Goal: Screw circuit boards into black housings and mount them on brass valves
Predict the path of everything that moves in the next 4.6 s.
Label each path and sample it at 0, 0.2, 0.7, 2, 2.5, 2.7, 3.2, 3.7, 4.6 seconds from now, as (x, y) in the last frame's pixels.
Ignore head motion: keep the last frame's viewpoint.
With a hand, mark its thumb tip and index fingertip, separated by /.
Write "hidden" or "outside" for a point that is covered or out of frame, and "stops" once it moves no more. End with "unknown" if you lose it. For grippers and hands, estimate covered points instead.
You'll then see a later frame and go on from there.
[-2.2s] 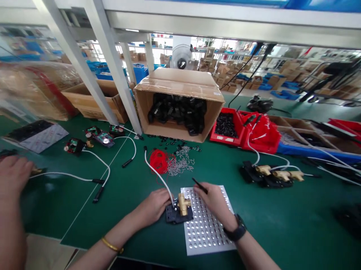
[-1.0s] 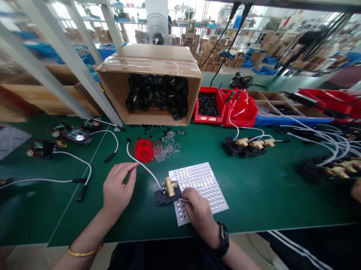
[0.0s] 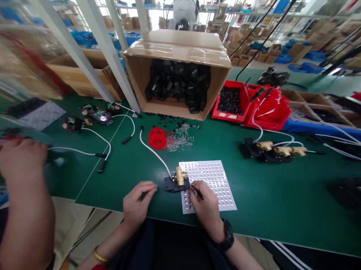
black housing with brass valve and white cable: (177, 181) (177, 181) (178, 181) (230, 151) stops
black housing with brass valve and white cable: (102, 117) (102, 117) (102, 117) (102, 117) (98, 114) (68, 111) (133, 168) (180, 177) (175, 201)
black tweezers: (197, 191) (196, 192) (194, 191) hidden hidden hidden hidden hidden (206, 182)
left hand: (154, 187)/(156, 187) (167, 201)/(172, 200) (173, 194)/(173, 196) (144, 142)/(142, 134) (107, 117)/(91, 108) (72, 109)/(41, 100) (129, 145)/(150, 153) (175, 188)/(171, 158) (177, 215)/(185, 185)
right hand: (195, 190)/(190, 191) (194, 190)/(190, 192) (194, 191)/(190, 194) (226, 158)/(236, 153) unknown

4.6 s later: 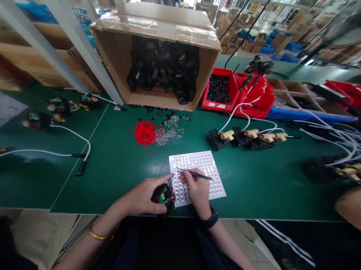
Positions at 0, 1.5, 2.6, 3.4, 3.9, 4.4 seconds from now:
black housing with brass valve and white cable: (165, 197) (161, 169) (161, 168) (161, 168) (161, 168) (171, 170)
black plastic cover: hidden hidden hidden (181, 92) (200, 162) (196, 161)
black tweezers: (196, 174) (188, 170) (189, 168) (209, 167) (220, 167) (199, 150)
left hand: (167, 212)/(175, 179) (166, 182)/(155, 159) (166, 177)/(154, 156) unknown
right hand: (185, 170)/(185, 173) (179, 169)/(182, 169) (177, 165)/(179, 166) (178, 97)/(176, 98) (210, 169)/(212, 168) (200, 154)/(188, 154)

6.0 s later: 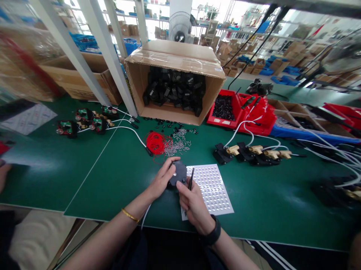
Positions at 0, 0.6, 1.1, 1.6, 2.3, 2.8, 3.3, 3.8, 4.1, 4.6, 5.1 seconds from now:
black housing with brass valve and white cable: (176, 175) (179, 177) (179, 182) stops
black plastic cover: (179, 173) (181, 182) hidden hidden hidden hidden hidden hidden hidden hidden hidden
black tweezers: (191, 179) (185, 198) (191, 143) (190, 144) (194, 156) (196, 167) (194, 176) (194, 154) (184, 147) (214, 188) (200, 191)
left hand: (176, 169)/(180, 162) (141, 143)/(143, 145) (191, 145)/(189, 144) (182, 142)/(180, 143) (155, 167)/(153, 171) (171, 171)/(168, 171) (173, 173)/(173, 175) (169, 174)/(175, 175) (167, 176)/(176, 175) (174, 155)/(175, 157) (157, 177)/(158, 175)
right hand: (179, 183)/(181, 180) (194, 190)/(184, 185) (191, 149)/(192, 149) (191, 150)/(191, 149) unknown

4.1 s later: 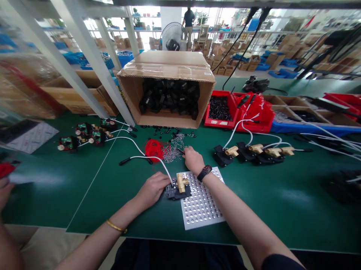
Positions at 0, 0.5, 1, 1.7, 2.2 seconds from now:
black tweezers: (182, 152) (214, 192) (200, 197) (197, 201) (200, 210)
left hand: (166, 183)/(175, 182) (173, 161)/(174, 163) (155, 185)/(157, 183) (171, 206)/(175, 204) (175, 200)/(169, 205)
right hand: (184, 155)/(183, 155) (200, 193)/(200, 193) (195, 197)/(193, 198) (196, 199)/(192, 202) (198, 205)/(192, 191)

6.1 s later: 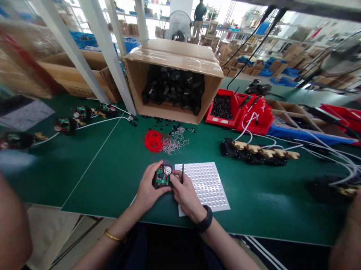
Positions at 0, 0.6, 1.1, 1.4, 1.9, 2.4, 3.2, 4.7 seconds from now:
black housing with brass valve and white cable: (163, 175) (166, 200) (169, 208) (168, 205) (164, 176) (167, 175) stops
black tweezers: (183, 174) (203, 189) (203, 187) (204, 187) (207, 184) (194, 174) stops
left hand: (169, 187)/(162, 164) (168, 204)/(173, 193) (170, 225)/(182, 189) (170, 223)/(178, 194) (171, 186)/(160, 161) stops
right hand: (170, 175)/(170, 175) (191, 185)/(192, 188) (191, 183)/(190, 186) (191, 183)/(191, 187) (199, 180)/(200, 180) (186, 172)/(188, 173) (183, 173)/(185, 174) (183, 172)/(184, 173)

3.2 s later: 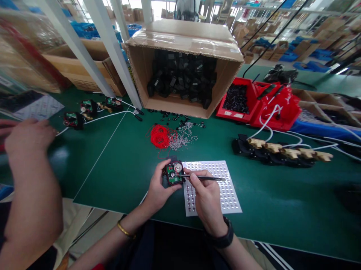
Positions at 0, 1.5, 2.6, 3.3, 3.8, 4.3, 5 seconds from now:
black housing with brass valve and white cable: (174, 173) (174, 172) hidden (175, 169) (186, 177) (189, 180) (179, 170)
black plastic cover: hidden hidden (200, 87) (213, 171) (202, 176) (196, 174) (188, 170)
black tweezers: (203, 178) (204, 176) hidden hidden (207, 163) (205, 167) (202, 173)
right hand: (192, 174)/(193, 174) (191, 173)/(192, 174) (187, 95)/(194, 88) (215, 179)/(217, 164) (204, 172)/(197, 164) unknown

